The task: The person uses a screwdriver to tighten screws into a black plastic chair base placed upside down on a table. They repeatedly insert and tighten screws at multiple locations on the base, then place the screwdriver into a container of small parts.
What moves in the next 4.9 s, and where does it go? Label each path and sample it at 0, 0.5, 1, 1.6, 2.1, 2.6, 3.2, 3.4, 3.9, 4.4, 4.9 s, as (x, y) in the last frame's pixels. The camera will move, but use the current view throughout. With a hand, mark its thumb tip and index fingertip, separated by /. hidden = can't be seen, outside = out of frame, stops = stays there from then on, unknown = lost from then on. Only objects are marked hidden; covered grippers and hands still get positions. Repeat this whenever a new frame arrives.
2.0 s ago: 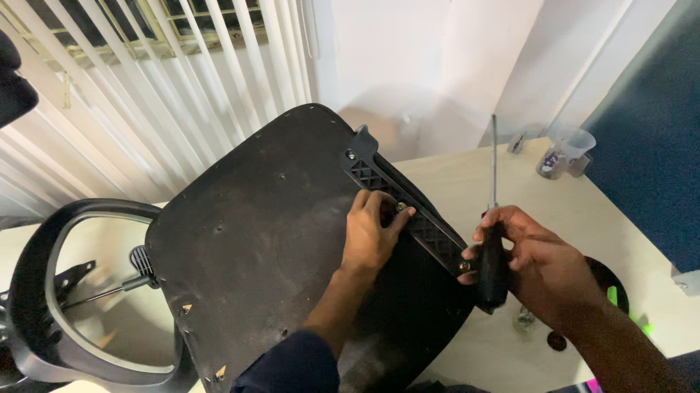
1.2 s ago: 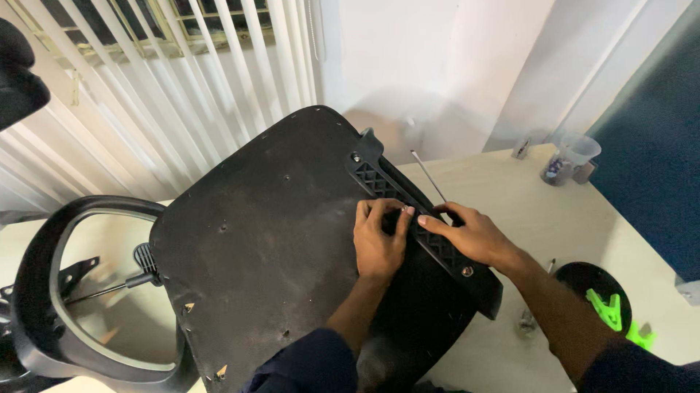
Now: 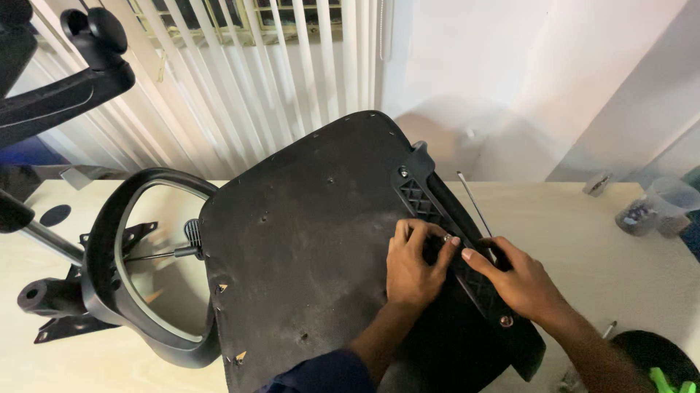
black-handled screwdriver: (491, 241) (493, 240) (494, 239) (494, 242) (487, 244) (491, 252) (548, 253) (554, 267) (573, 298) (563, 228) (547, 210)
left hand: (456, 242)/(444, 234) (456, 243)/(445, 229) (451, 241)/(451, 231) (454, 238)/(445, 234) (451, 241)/(443, 233) (452, 241)/(442, 239) (453, 244)/(432, 215) (450, 243)/(425, 204) (437, 246)/(442, 231) (453, 253)/(441, 230) (454, 244)/(447, 235)
right hand: (468, 253)/(479, 252) (469, 252)/(479, 253) (468, 252)/(480, 253) (469, 253)/(480, 251) (466, 253)/(478, 255) (464, 261)/(472, 261) (551, 280)/(555, 242) (577, 309)/(568, 270) (590, 331)/(592, 272) (623, 226)/(689, 157) (582, 200)/(649, 128)

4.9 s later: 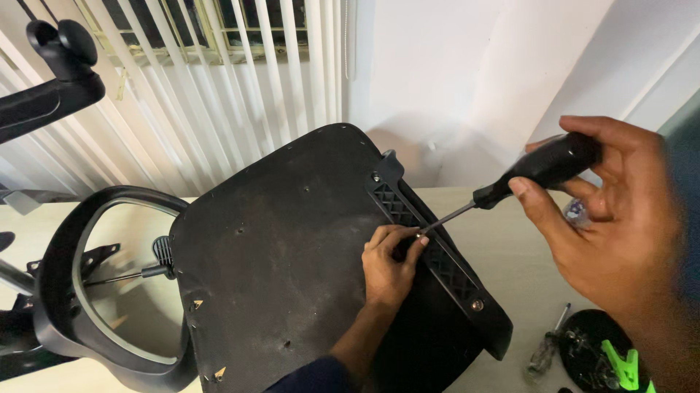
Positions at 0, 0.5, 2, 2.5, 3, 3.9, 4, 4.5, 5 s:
black-handled screwdriver: (500, 190) (465, 176) (414, 158) (412, 173) (443, 176) (423, 150) (417, 150) (444, 149) (408, 163)
right hand: (526, 179)/(567, 117) (464, 159)/(486, 99) (381, 151)/(376, 137) (404, 148)/(376, 149) (412, 145)/(432, 141) (410, 139)/(390, 119) (402, 148)/(391, 123) (418, 121)/(420, 116) (393, 160)/(385, 138)

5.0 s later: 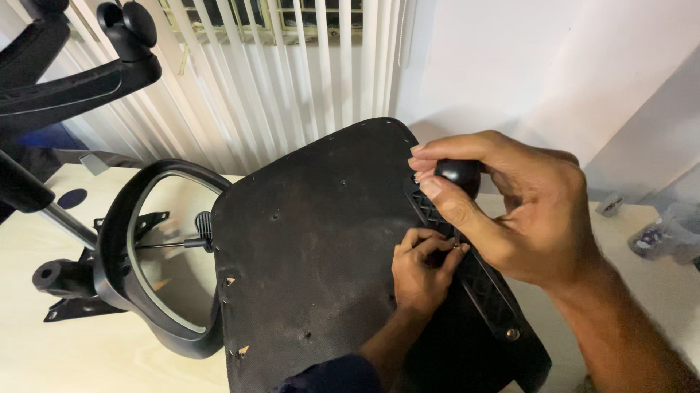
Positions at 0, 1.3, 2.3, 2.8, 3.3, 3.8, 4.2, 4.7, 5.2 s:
black-handled screwdriver: (458, 188) (470, 189) (446, 185) (464, 177) (446, 171) (456, 166) (456, 166) (448, 187) (438, 181)
right hand: (440, 181)/(434, 157) (456, 130)/(459, 132) (442, 136)/(425, 119) (434, 131)/(455, 115) (434, 148)/(429, 128) (433, 138)/(445, 109) (431, 143)/(438, 119) (437, 153)/(423, 140) (413, 169)/(409, 157)

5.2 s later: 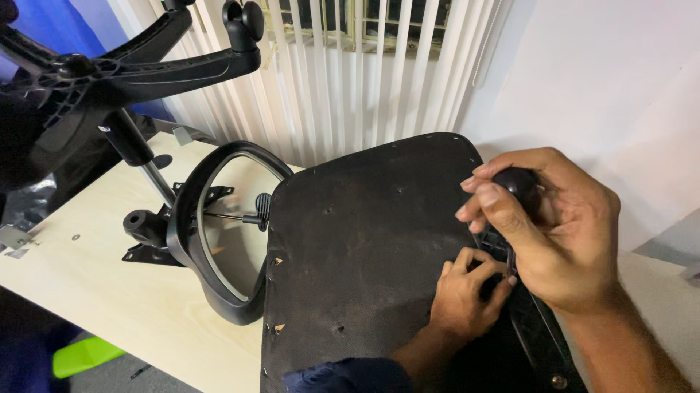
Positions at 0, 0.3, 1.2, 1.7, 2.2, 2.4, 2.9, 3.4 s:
black-handled screwdriver: (514, 206) (532, 211) (519, 208) (535, 207) (523, 214) (526, 213) (529, 210) (517, 224)
right hand: (490, 190)/(487, 178) (505, 185)/(506, 180) (513, 189)/(505, 155) (508, 180)/(533, 153) (493, 193)/(517, 169) (504, 191)/(512, 166) (511, 187)/(515, 170) (521, 190)/(494, 170)

